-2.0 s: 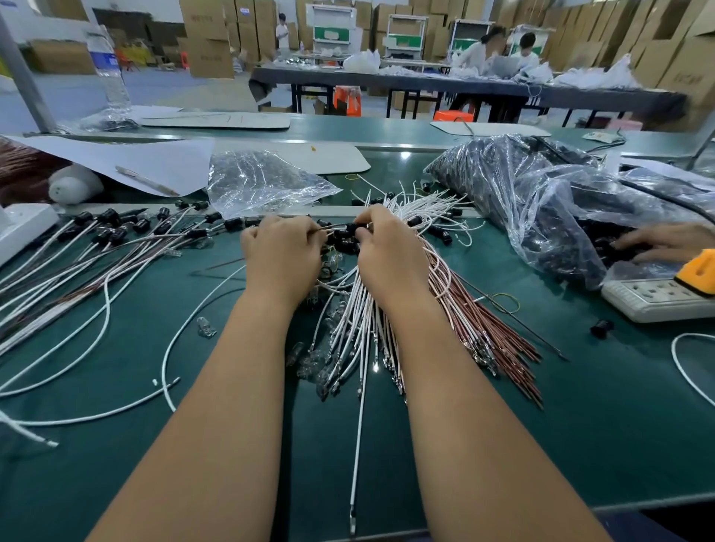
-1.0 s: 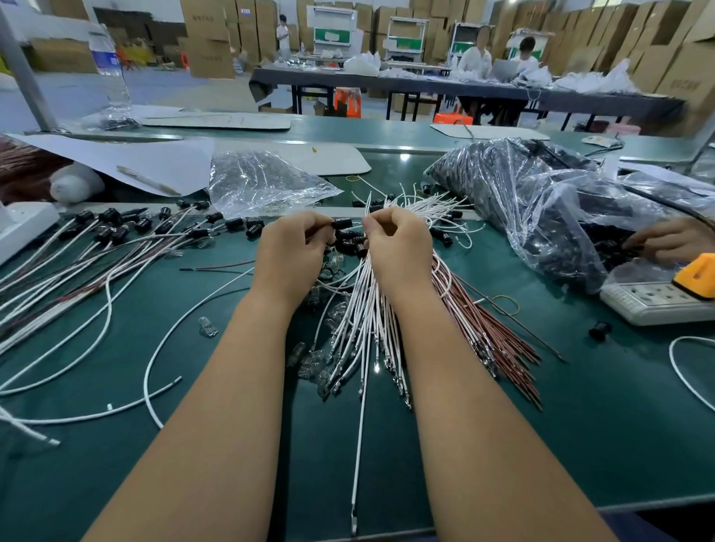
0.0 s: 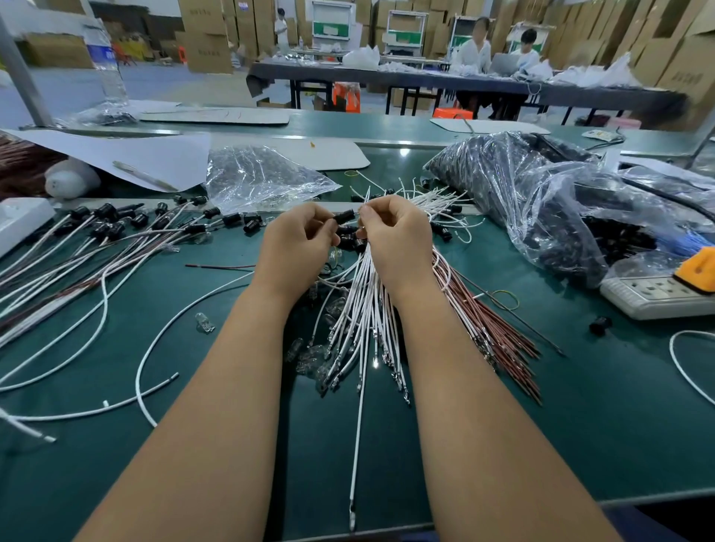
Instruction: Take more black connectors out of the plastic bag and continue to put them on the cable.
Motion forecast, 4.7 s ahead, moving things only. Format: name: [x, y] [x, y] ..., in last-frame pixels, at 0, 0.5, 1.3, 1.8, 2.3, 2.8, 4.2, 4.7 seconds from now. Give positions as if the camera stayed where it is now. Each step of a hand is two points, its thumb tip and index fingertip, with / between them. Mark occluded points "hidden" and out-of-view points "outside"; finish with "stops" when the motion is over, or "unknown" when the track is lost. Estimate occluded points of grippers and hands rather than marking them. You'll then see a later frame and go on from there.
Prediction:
black connector with white and brown wires: [343, 217] [351, 218] [345, 215] [302, 203] [317, 217] [331, 212] [320, 199] [331, 205]
small clear plastic cap: hidden hidden hidden hidden hidden [352, 222] [355, 215] [357, 207]
left hand: [331, 222]/[337, 226] [339, 227]/[348, 231] [334, 223]/[339, 224] [292, 212]/[300, 210] [306, 227]/[315, 229] [322, 223]/[333, 222] [328, 219]/[327, 212] [322, 214]/[340, 217]
right hand: [364, 208]/[359, 212] [369, 210]/[364, 211] [347, 222]/[351, 225] [340, 240]/[340, 238] [316, 257]/[323, 247] [357, 221]/[349, 224] [358, 224]/[342, 206] [366, 207]/[363, 201]

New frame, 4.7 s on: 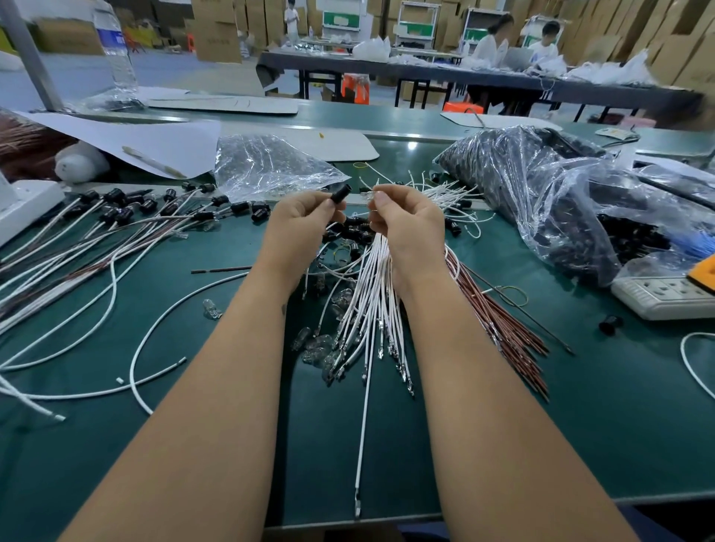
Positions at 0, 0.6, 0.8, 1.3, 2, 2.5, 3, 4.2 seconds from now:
black connector with white and brown wires: [340, 194] [345, 207] [346, 211] [349, 212] [350, 220] [351, 221] [352, 222] [304, 181]
small clear plastic cap: [366, 197] [363, 201] [363, 206] [363, 209] [362, 222] [363, 221] [363, 222] hidden
left hand: [330, 203]/[348, 207] [335, 211]/[348, 222] [332, 214]/[343, 227] [335, 214]/[345, 218] [340, 222]/[344, 213] [338, 222]/[342, 222] [340, 221]/[344, 230] [309, 190]/[309, 179]
right hand: [375, 197]/[372, 191] [371, 201]/[368, 195] [369, 203]/[365, 197] [366, 208]/[363, 202] [367, 212]/[365, 214] [366, 216]/[366, 220] [366, 216]/[364, 220] [333, 283]/[340, 277]

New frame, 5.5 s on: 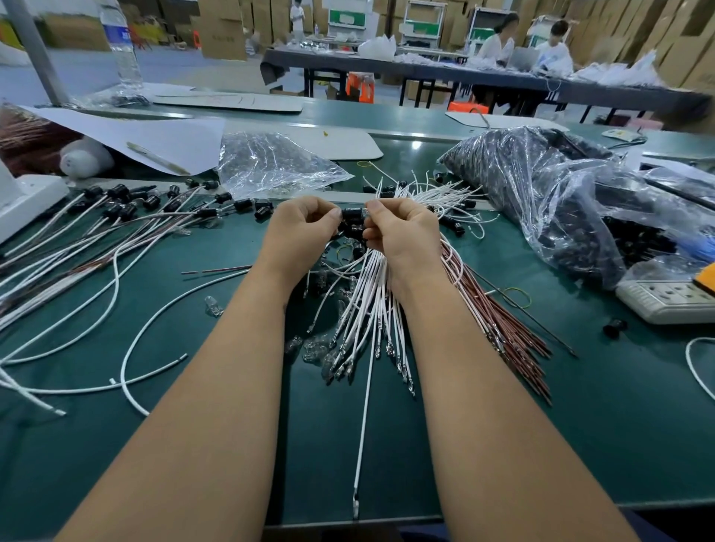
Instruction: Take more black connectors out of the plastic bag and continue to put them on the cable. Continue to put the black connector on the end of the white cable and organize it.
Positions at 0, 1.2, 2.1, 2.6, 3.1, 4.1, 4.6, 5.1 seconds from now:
black connector with white and brown wires: [351, 215] [360, 217] [383, 196] [277, 181] hidden hidden hidden hidden
white wire: hidden hidden hidden hidden hidden [384, 209] [399, 202] [472, 200]
left hand: [338, 207]/[345, 220] [350, 211]/[352, 218] [312, 201]/[314, 215] [207, 146]/[211, 146] [169, 158]/[177, 134] [360, 210]/[374, 206] [335, 204]/[374, 168] [329, 192]/[335, 190]
right hand: [370, 205]/[367, 208] [371, 209]/[367, 218] [400, 197]/[394, 194] [381, 208]/[377, 194] [426, 216]/[410, 209] [384, 197]/[372, 215] [381, 191]/[366, 186] [441, 217]/[442, 169]

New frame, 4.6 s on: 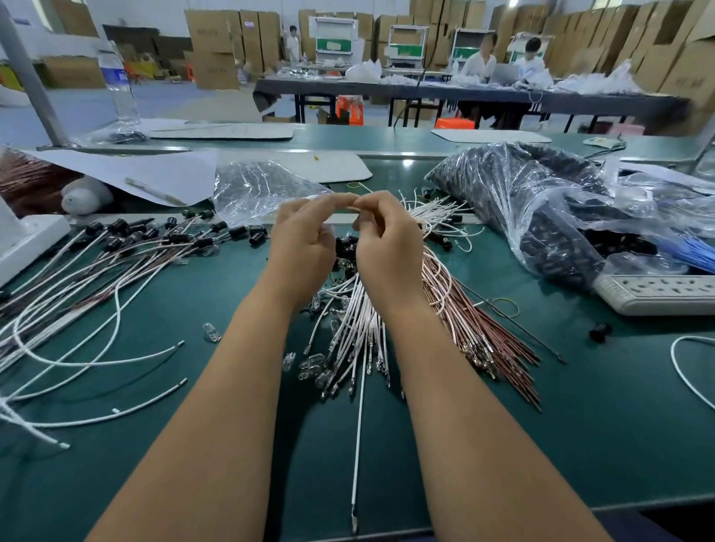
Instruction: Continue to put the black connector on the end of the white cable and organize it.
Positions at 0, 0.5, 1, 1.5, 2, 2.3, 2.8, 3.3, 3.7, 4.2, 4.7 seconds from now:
white wire: [385, 224] [455, 218] [494, 262] [484, 277] [486, 282] [487, 281] [490, 281] [489, 281] [492, 282] [498, 281] [485, 276]
black connector: hidden hidden hidden hidden hidden [327, 260] [306, 228] [320, 220] [327, 223] [336, 234] [349, 239]
left hand: [325, 228]/[360, 193] [318, 217]/[325, 214] [326, 224]/[336, 217] [316, 210]/[314, 203] [325, 258]/[331, 241] [329, 264]/[337, 250] [303, 219]/[309, 214] [316, 225]/[314, 216] [319, 225]/[320, 211] [334, 237]/[334, 225] [340, 238]/[334, 221]
right hand: [368, 214]/[353, 210] [427, 235]/[425, 190] [399, 223]/[388, 215] [389, 221]/[376, 218] [390, 233]/[373, 223] [377, 246]/[350, 231] [368, 239]/[357, 240] [370, 235]/[358, 236] [370, 236]/[360, 239] [379, 241]/[369, 244] [350, 241]/[346, 230]

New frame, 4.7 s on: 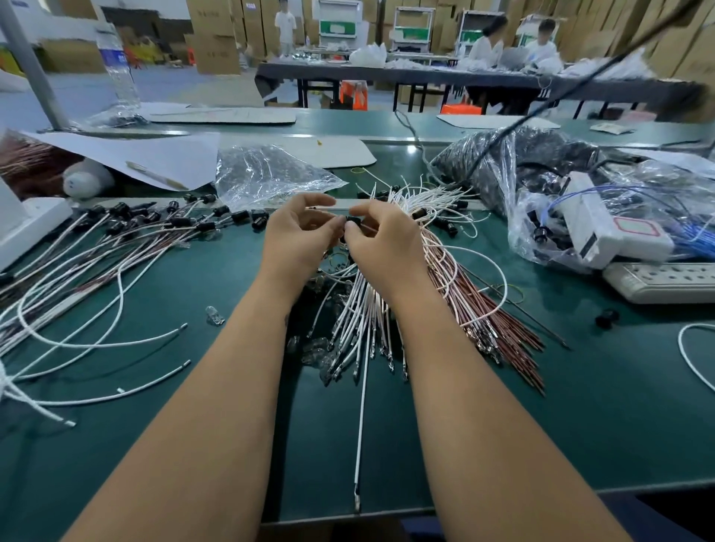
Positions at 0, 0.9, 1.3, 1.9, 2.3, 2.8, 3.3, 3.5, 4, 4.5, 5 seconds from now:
white wire: [489, 260] [317, 222] [255, 229] [224, 268] [197, 282] [193, 285] [189, 282] [188, 283] [187, 288] [193, 282] [192, 281]
left hand: [342, 221]/[336, 203] [324, 217]/[333, 210] [274, 212]/[281, 207] [327, 224]/[339, 217] [329, 225]/[338, 222] [331, 222]/[339, 222] [344, 226]/[346, 221] [344, 227]/[347, 225] [343, 225]/[351, 211] [348, 215]/[350, 215] [347, 221]/[350, 222]
right hand: [352, 224]/[348, 213] [359, 223]/[357, 219] [360, 231]/[361, 228] [355, 230]/[352, 225] [354, 228]/[353, 216] [370, 213]/[362, 209] [366, 211]/[363, 212] [367, 213]/[363, 214] [359, 206]/[354, 213] [475, 249]/[457, 243] [477, 261]/[475, 265]

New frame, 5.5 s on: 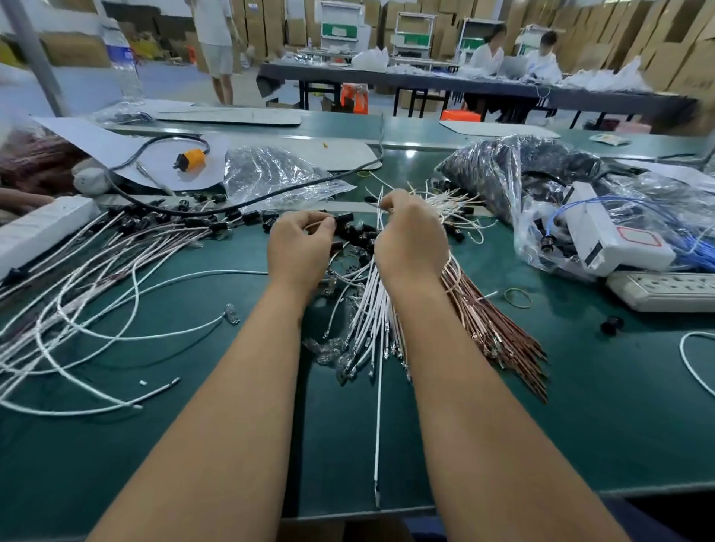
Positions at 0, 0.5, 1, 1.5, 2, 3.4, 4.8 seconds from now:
white wire: [195, 274] [189, 275] [192, 278] [196, 282] [195, 271] [207, 262] [212, 271]
black connector: [343, 219] [341, 221] [349, 225] [364, 228] [391, 216] [356, 215] [369, 221]
brown wire: [430, 240] [418, 226] [414, 225] [396, 229] [327, 217] [299, 240] [308, 249]
left hand: [331, 215]/[337, 217] [329, 219]/[334, 223] [340, 221]/[344, 227] [353, 230]/[355, 231] [280, 222]/[284, 219] [347, 221]/[348, 226] [360, 230]/[366, 238]
right hand: [405, 226]/[387, 199] [413, 225]/[394, 217] [410, 216]/[389, 213] [383, 229]/[372, 207] [403, 227]/[397, 216] [387, 211]/[383, 210] [390, 211]/[382, 209]

